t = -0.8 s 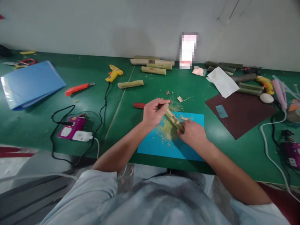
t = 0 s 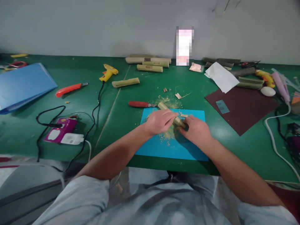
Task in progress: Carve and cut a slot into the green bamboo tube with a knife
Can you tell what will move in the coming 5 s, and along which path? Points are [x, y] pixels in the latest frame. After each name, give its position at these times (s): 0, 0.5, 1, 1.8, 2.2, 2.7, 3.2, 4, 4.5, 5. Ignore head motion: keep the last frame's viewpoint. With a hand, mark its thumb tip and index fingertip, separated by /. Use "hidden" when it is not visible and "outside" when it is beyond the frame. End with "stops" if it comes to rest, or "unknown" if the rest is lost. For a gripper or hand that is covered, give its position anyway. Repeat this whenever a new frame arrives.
slotted green bamboo tube: [172, 116] [172, 115] [173, 113] [179, 102] [186, 101] [185, 103] [184, 104] [181, 104] [175, 110] [176, 114]
small thin dark carving knife: [169, 120] [169, 118] [165, 112] [162, 120] [163, 119] [163, 118] [163, 118] [163, 119] [173, 122] [172, 120]
left hand: [174, 117]/[178, 115] [173, 115]/[177, 114] [170, 112]/[174, 110] [168, 115]/[172, 115] [168, 114]/[172, 114] [168, 115]/[173, 114] [168, 114]/[173, 114] [169, 116]/[174, 115] [177, 120]/[181, 118] [178, 119]/[181, 117]
right hand: [181, 126]/[186, 126] [179, 124]/[183, 123] [182, 120]/[184, 121] [185, 118]/[186, 115] [186, 117]/[187, 113] [185, 118]/[185, 114] [185, 119]/[185, 115] [185, 120]/[186, 117] [185, 122]/[187, 125] [184, 125]/[188, 126]

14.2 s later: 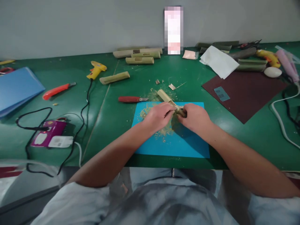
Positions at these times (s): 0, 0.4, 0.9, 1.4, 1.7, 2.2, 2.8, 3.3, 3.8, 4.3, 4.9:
slotted green bamboo tube: [171, 104] [171, 104] [169, 107] [168, 109] [168, 109] [168, 109] [169, 110] [185, 107] [188, 116] stops
small thin dark carving knife: [168, 112] [168, 114] [171, 112] [160, 108] [162, 111] [149, 102] [150, 109] [152, 110] [153, 110] [157, 110] [161, 110]
left hand: [173, 112]/[176, 112] [172, 112]/[176, 112] [173, 111]/[176, 111] [165, 106]/[169, 104] [167, 108]/[172, 106] [154, 99]/[158, 97] [156, 105]/[160, 103] [158, 107]/[162, 104] [159, 108]/[164, 105] [162, 108]/[167, 106] [166, 108]/[170, 106]
right hand: [179, 116]/[184, 117] [179, 116]/[183, 117] [179, 117]/[183, 117] [183, 106]/[183, 104] [187, 103]/[183, 100] [170, 99]/[174, 95] [160, 97]/[160, 94] [192, 91]/[193, 91] [205, 108]/[205, 109] [203, 114]/[202, 115] [199, 122]/[200, 120]

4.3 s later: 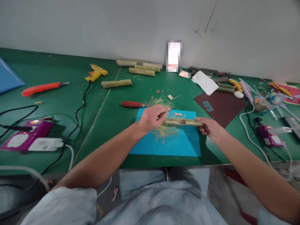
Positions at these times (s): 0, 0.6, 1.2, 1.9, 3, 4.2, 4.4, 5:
small thin dark carving knife: [162, 114] [163, 115] [162, 113] [164, 114] [167, 116] [169, 115] [169, 114] [164, 113]
left hand: [166, 113]/[170, 111] [168, 113]/[171, 112] [168, 112]/[170, 111] [168, 113]/[170, 113] [170, 114]/[171, 116] [168, 115]/[168, 118] [169, 114]/[169, 117] [167, 113]/[167, 113]
right hand: [196, 119]/[195, 121] [193, 126]/[193, 125] [177, 118]/[180, 114] [174, 116]/[175, 117] stops

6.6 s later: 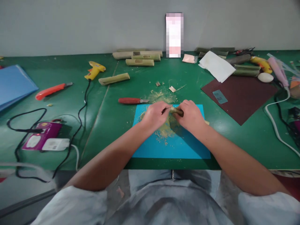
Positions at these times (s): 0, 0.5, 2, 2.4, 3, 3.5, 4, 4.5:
small thin dark carving knife: [165, 109] [164, 112] [171, 110] [168, 113] [169, 113] [168, 113] [164, 108] [162, 117]
left hand: [169, 108]/[170, 110] [169, 109]/[171, 111] [170, 111]/[171, 114] [169, 112]/[170, 115] [168, 112]/[170, 115] [169, 112]/[170, 115] [168, 105]/[171, 105] [165, 114]/[168, 112]

